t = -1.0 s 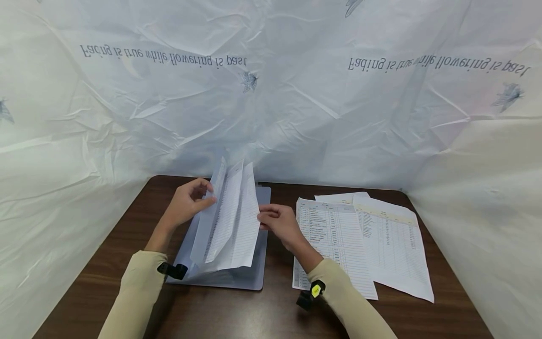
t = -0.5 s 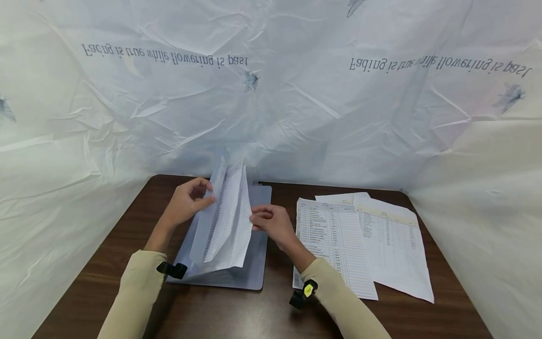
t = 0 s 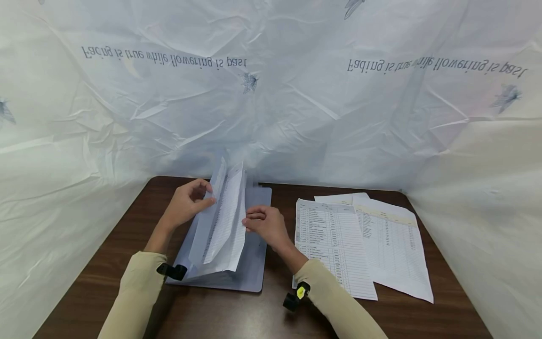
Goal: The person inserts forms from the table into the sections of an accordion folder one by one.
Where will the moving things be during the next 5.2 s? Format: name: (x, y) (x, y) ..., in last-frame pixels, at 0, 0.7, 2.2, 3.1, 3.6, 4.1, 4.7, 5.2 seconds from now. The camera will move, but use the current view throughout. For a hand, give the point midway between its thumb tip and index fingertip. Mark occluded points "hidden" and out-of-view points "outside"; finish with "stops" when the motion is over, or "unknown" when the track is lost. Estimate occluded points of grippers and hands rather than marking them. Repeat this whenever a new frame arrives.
white form with gray table: (333, 248) (333, 248) (333, 248) (333, 248) (332, 246) (335, 245) (335, 239) (335, 229)
right hand: (245, 218) (249, 215) (359, 227) (363, 242) (366, 244) (370, 246) (369, 241) (368, 234)

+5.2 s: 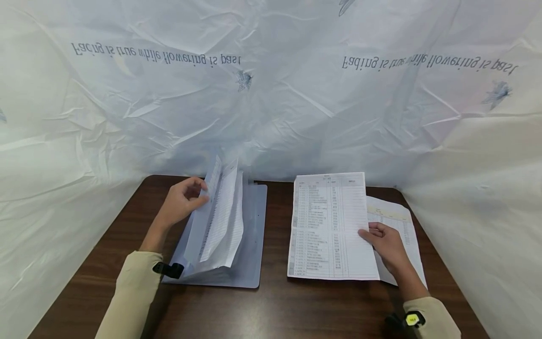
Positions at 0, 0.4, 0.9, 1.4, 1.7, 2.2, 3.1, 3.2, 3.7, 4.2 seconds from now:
white form with gray table: (331, 226) (323, 222) (310, 216) (299, 213) (294, 212) (287, 214) (273, 218) (272, 218) (266, 214) (261, 218)
right hand: (364, 230) (356, 225) (343, 220) (330, 217) (326, 217) (320, 218) (306, 218) (305, 218) (301, 217) (293, 222)

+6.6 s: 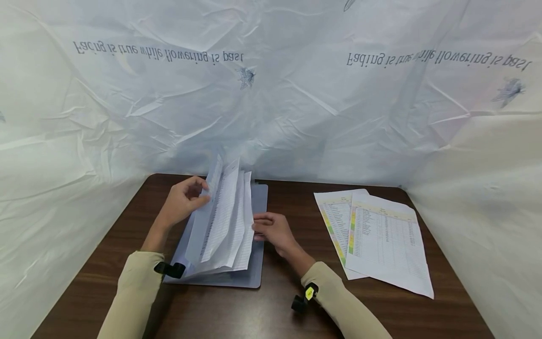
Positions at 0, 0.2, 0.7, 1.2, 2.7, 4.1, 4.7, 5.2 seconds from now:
right hand: (253, 224) (250, 224) (250, 223) (275, 213) (403, 228) (423, 248) (428, 249) (433, 245)

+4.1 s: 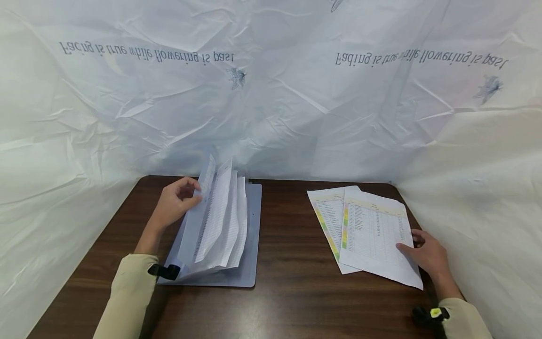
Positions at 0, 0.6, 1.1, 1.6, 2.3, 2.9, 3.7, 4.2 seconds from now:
form with yellow and green highlights: (378, 234) (378, 236) (381, 231) (378, 221) (357, 211) (325, 219) (300, 222) (290, 223)
right hand: (413, 241) (417, 242) (422, 238) (417, 230) (392, 221) (358, 225) (332, 226) (322, 227)

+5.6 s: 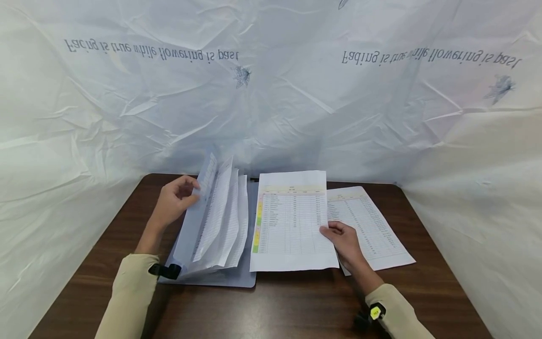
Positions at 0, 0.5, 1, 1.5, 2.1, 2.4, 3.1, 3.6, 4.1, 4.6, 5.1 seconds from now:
form with yellow and green highlights: (293, 220) (291, 218) (289, 215) (280, 219) (272, 220) (267, 219) (264, 219) (260, 223) (258, 225) (254, 227) (251, 228)
right hand: (324, 227) (321, 225) (320, 223) (312, 223) (301, 224) (297, 225) (293, 224) (283, 228) (274, 230) (263, 231) (256, 231)

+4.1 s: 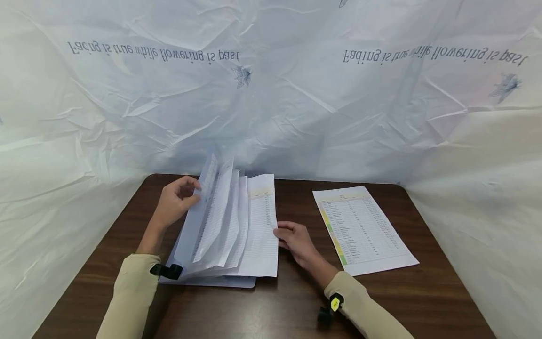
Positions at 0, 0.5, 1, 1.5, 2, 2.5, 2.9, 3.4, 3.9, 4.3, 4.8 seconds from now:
right hand: (275, 230) (264, 231) (257, 230) (253, 232) (254, 232) (292, 214) (331, 206) (373, 211) (387, 220) (389, 223) (391, 223)

